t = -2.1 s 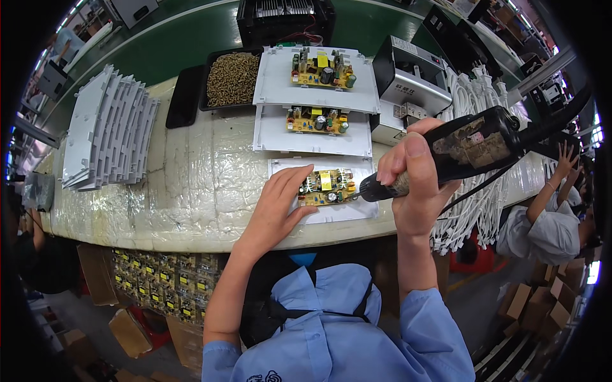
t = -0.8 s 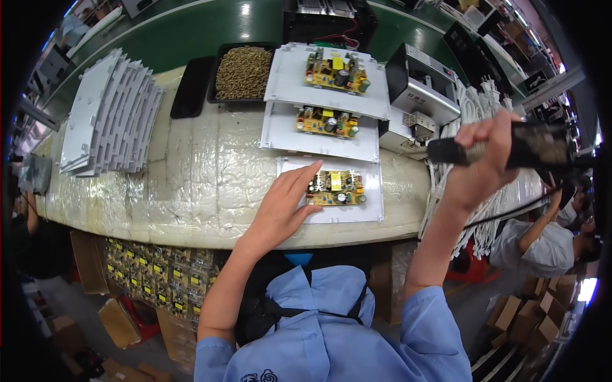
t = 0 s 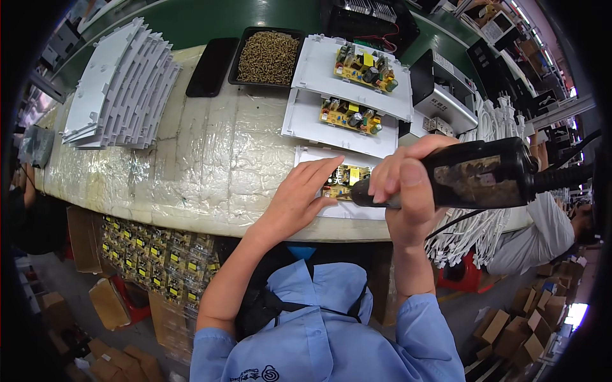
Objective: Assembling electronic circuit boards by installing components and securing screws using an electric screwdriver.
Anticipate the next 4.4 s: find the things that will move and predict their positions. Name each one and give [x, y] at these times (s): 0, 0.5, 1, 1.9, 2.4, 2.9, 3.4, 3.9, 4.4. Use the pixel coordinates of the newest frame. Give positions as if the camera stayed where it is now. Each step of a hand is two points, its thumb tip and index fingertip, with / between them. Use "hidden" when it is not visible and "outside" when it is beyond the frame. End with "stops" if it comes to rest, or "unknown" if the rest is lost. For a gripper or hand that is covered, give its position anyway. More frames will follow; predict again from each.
black electric screwdriver: [454, 176] [445, 173] [438, 199] [515, 166] [467, 158] [463, 161] [480, 128] [474, 114] [474, 114]
white panel with yellow circuit board: [344, 183] [340, 184] [338, 189] [352, 200] [351, 202] [351, 201] [353, 200] [345, 199] [346, 200]
left hand: [335, 202]/[342, 157] [334, 205]/[340, 161] [335, 209]/[345, 166] [340, 220]/[344, 182] [338, 224]/[345, 185] [340, 224]/[347, 185] [330, 223]/[337, 186] [321, 219]/[328, 183] [320, 218]/[326, 181]
right hand: [402, 161]/[413, 144] [366, 186]/[385, 155] [357, 229]/[376, 207] [511, 134]/[507, 128] [435, 140]/[439, 137] [405, 187]/[422, 153] [453, 108]/[465, 108] [490, 189]/[501, 178] [518, 175]/[520, 177]

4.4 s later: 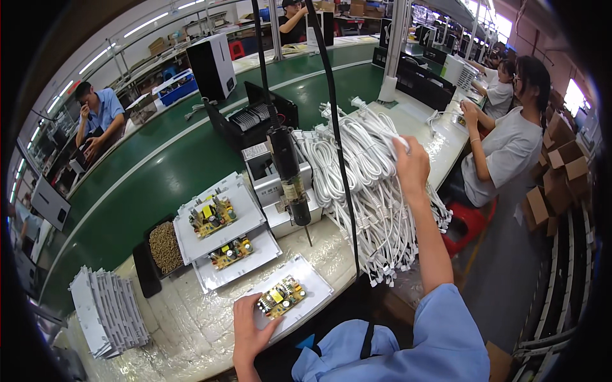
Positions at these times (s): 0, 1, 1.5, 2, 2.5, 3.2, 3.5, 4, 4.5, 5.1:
white panel with yellow circuit board: [282, 298] [281, 296] [281, 297] [281, 297] [281, 297] [281, 297] [281, 297] [282, 297] [290, 320] [470, 182]
bundled white power cord: [390, 138] [306, 246] [209, 344] [186, 334] [252, 354] [257, 344] [260, 331] [248, 315] [281, 318] [451, 157]
left hand: [280, 320]/[259, 297] [287, 324]/[259, 293] [190, 353]/[193, 339] [162, 349]/[159, 329] [259, 378]/[267, 331] [260, 360]/[263, 318] [270, 346]/[260, 317] [252, 334]/[234, 312] [254, 343]/[259, 320] [237, 336]/[227, 318]
right hand: [396, 141]/[403, 137] [376, 302]/[368, 261] [289, 330]/[272, 313] [321, 300]/[314, 301] [304, 266]/[297, 262] [302, 273]/[291, 270] [305, 272]/[296, 269] [303, 272]/[295, 269] [311, 309]/[311, 304] [487, 193]/[486, 190]

